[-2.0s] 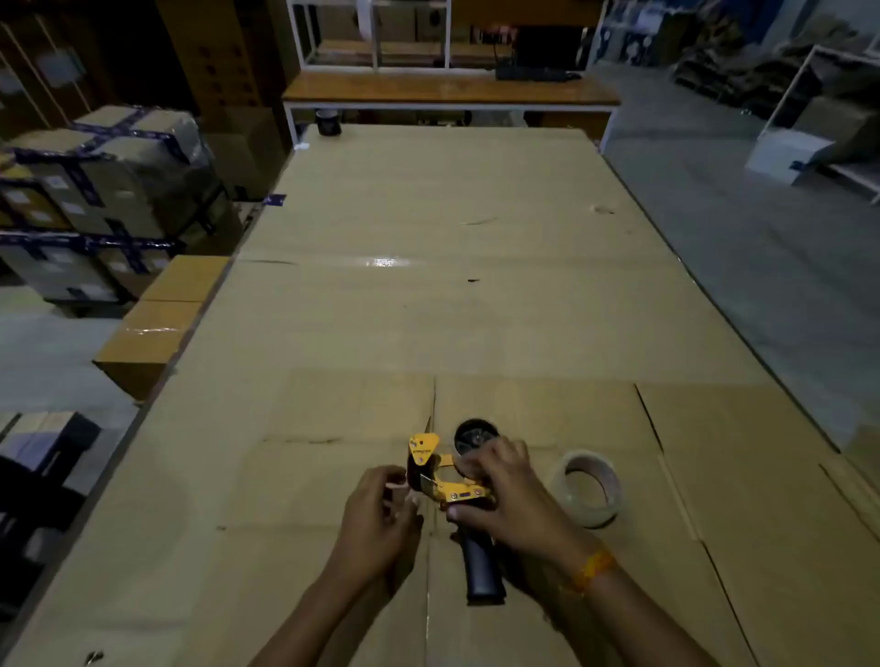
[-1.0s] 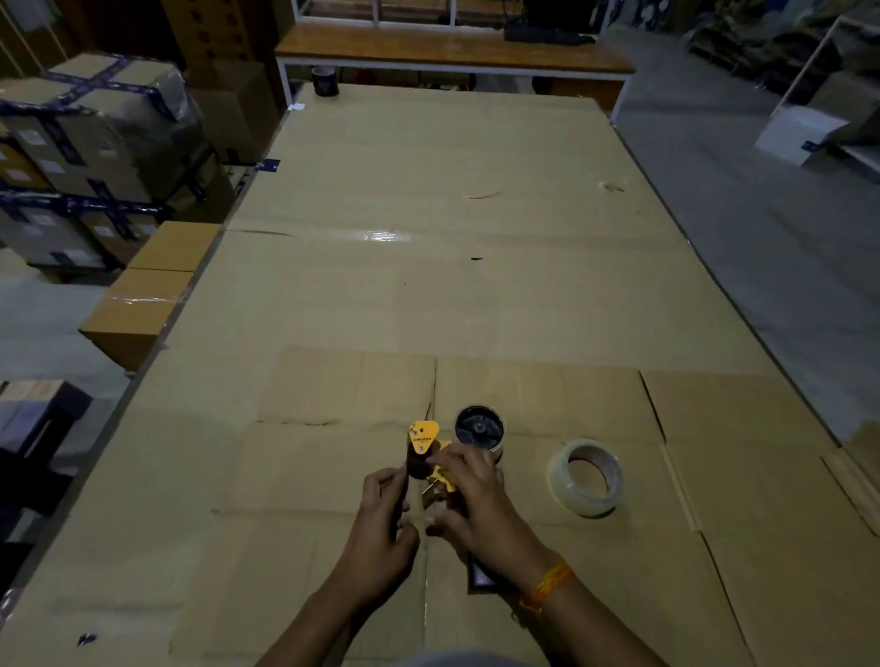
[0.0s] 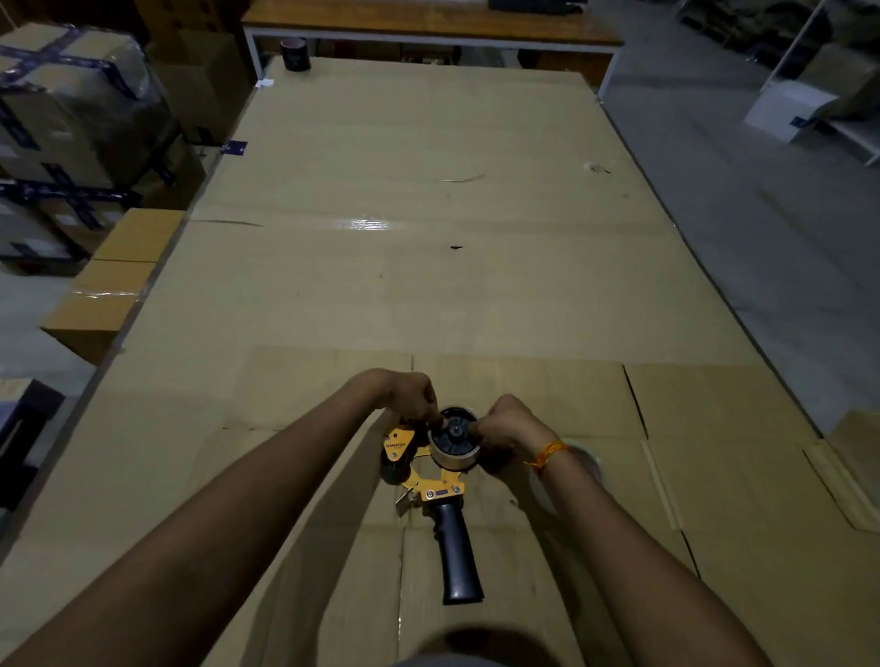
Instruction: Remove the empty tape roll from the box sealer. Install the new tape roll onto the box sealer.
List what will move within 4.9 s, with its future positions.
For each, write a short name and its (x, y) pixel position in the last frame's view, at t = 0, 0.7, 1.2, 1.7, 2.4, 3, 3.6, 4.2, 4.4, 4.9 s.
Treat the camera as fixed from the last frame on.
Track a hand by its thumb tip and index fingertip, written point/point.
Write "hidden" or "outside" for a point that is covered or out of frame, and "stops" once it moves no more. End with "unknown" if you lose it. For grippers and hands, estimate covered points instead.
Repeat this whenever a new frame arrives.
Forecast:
empty cardboard tape core: (455, 437) (452, 437) (446, 437) (444, 438) (441, 433) (473, 393) (597, 406) stops
full roll of clear tape: (577, 468) (577, 468) (577, 468) (577, 468) (577, 468) (577, 468) (577, 468) (569, 479) (548, 465) (437, 433)
left hand: (442, 423)/(425, 428) (439, 426)/(424, 428) (427, 421)/(422, 425) (427, 435)/(411, 435) (422, 432)/(408, 428) (473, 392)/(442, 387) (438, 479)/(442, 472) (421, 512)/(425, 504) (420, 509)/(426, 502) (417, 516)/(425, 505)
right hand: (469, 434)/(484, 436) (466, 434)/(478, 438) (462, 429)/(474, 425) (459, 443)/(471, 446) (445, 440)/(465, 437) (487, 401)/(492, 409) (605, 409)/(609, 435) (541, 506)/(575, 453) (521, 488)/(552, 438) (416, 461)/(447, 385)

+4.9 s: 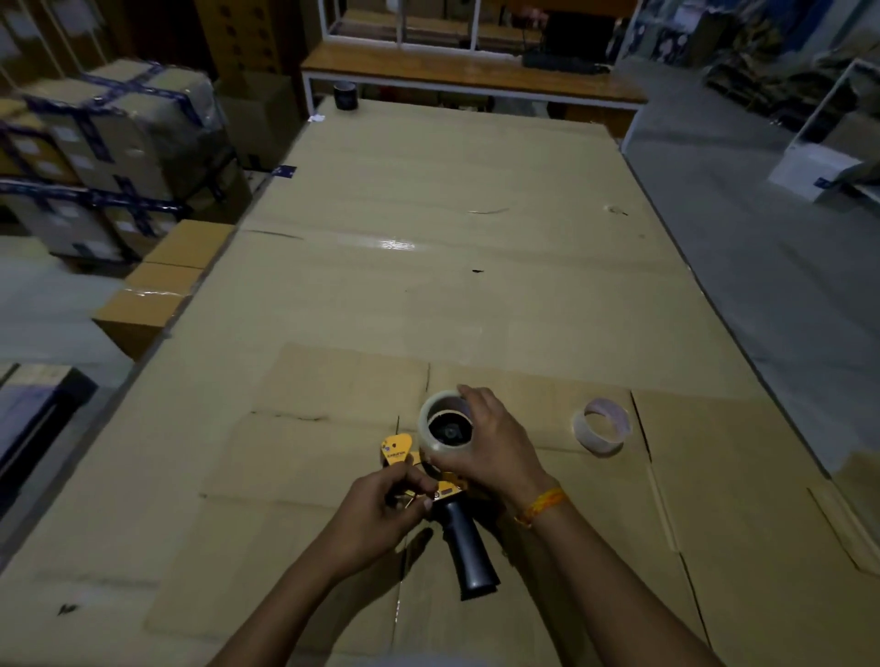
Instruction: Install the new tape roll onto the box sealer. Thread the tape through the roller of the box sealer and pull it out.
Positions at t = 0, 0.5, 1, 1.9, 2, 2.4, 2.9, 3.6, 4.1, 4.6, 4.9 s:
left hand: (424, 500)/(432, 490) (425, 507)/(435, 499) (424, 505)/(435, 498) (409, 522)/(400, 507) (407, 518)/(401, 507) (396, 478)/(400, 485) (423, 465)/(406, 470) (409, 482)/(398, 484) (410, 488)/(396, 492) (401, 486)/(385, 482) (376, 477)/(367, 472)
right hand: (426, 450)/(460, 385) (427, 453)/(453, 395) (426, 464)/(453, 401) (482, 470)/(470, 453) (487, 463)/(474, 447) (450, 465)/(448, 447) (455, 464)/(456, 438) (437, 511)/(455, 508) (443, 507)/(460, 504) (450, 501)/(461, 497) (461, 493)/(469, 488)

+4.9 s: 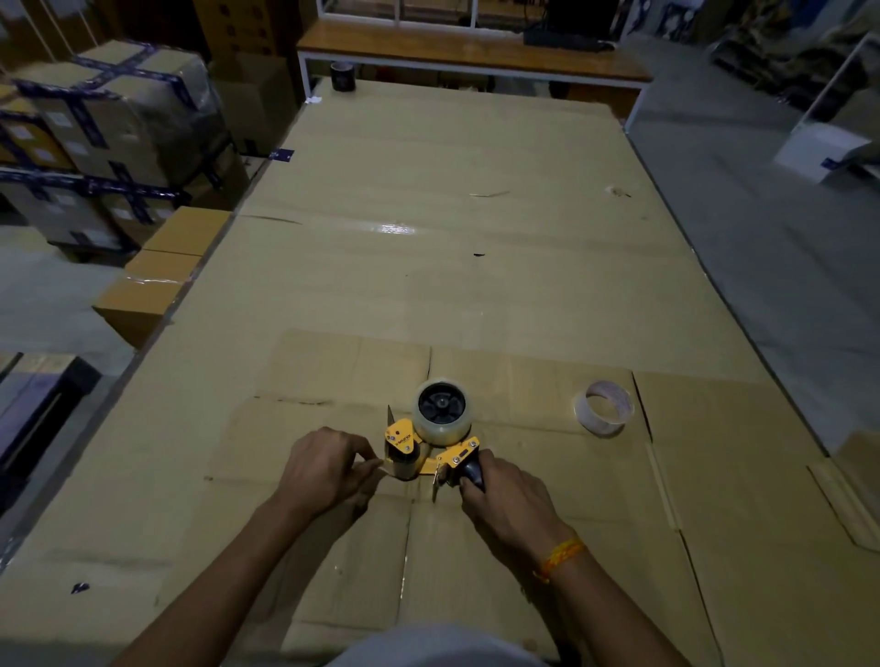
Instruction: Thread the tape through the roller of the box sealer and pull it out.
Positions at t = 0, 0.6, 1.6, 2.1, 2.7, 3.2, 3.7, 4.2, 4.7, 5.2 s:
left hand: (379, 459)/(370, 455) (359, 436)/(360, 432) (356, 433)/(360, 422) (368, 415)/(359, 413) (386, 420)/(373, 412) (384, 429)/(363, 432) (377, 432)/(370, 440) (369, 437)/(371, 430) (372, 439)/(383, 436) (368, 440)/(366, 441)
right hand: (463, 474)/(472, 469) (467, 464)/(481, 452) (434, 454)/(476, 450) (438, 457)/(475, 445) stops

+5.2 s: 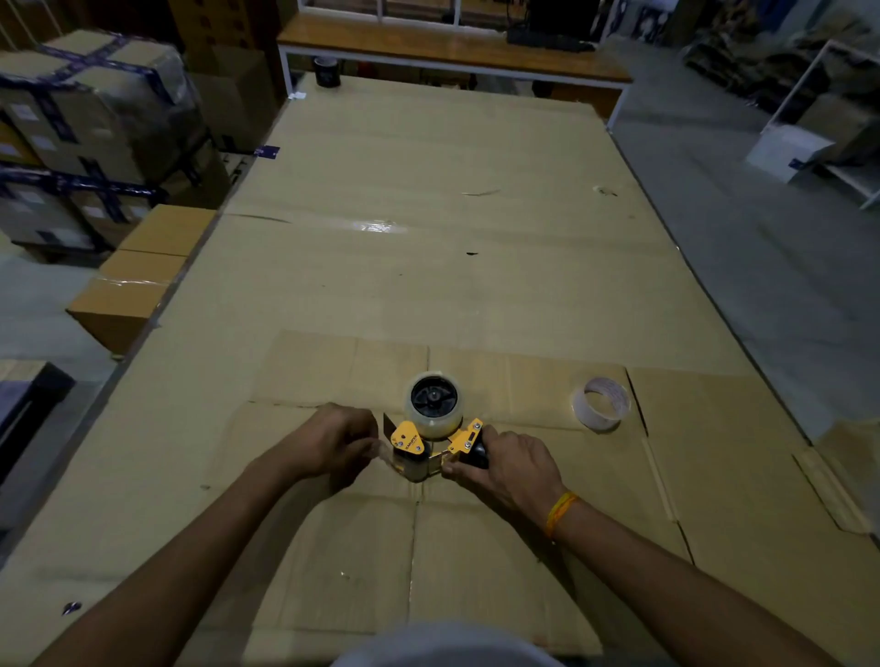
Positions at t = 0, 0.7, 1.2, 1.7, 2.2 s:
full roll of clear tape: (435, 403) (433, 403) (435, 403) (440, 405) (485, 398)
left hand: (371, 443)/(369, 444) (381, 426)/(377, 422) (381, 425)/(375, 426) (364, 414)/(366, 421) (373, 423)/(376, 431)
right hand: (449, 462)/(481, 442) (448, 466)/(480, 442) (448, 467)/(482, 444) (451, 472)/(471, 473) (439, 448)/(458, 469)

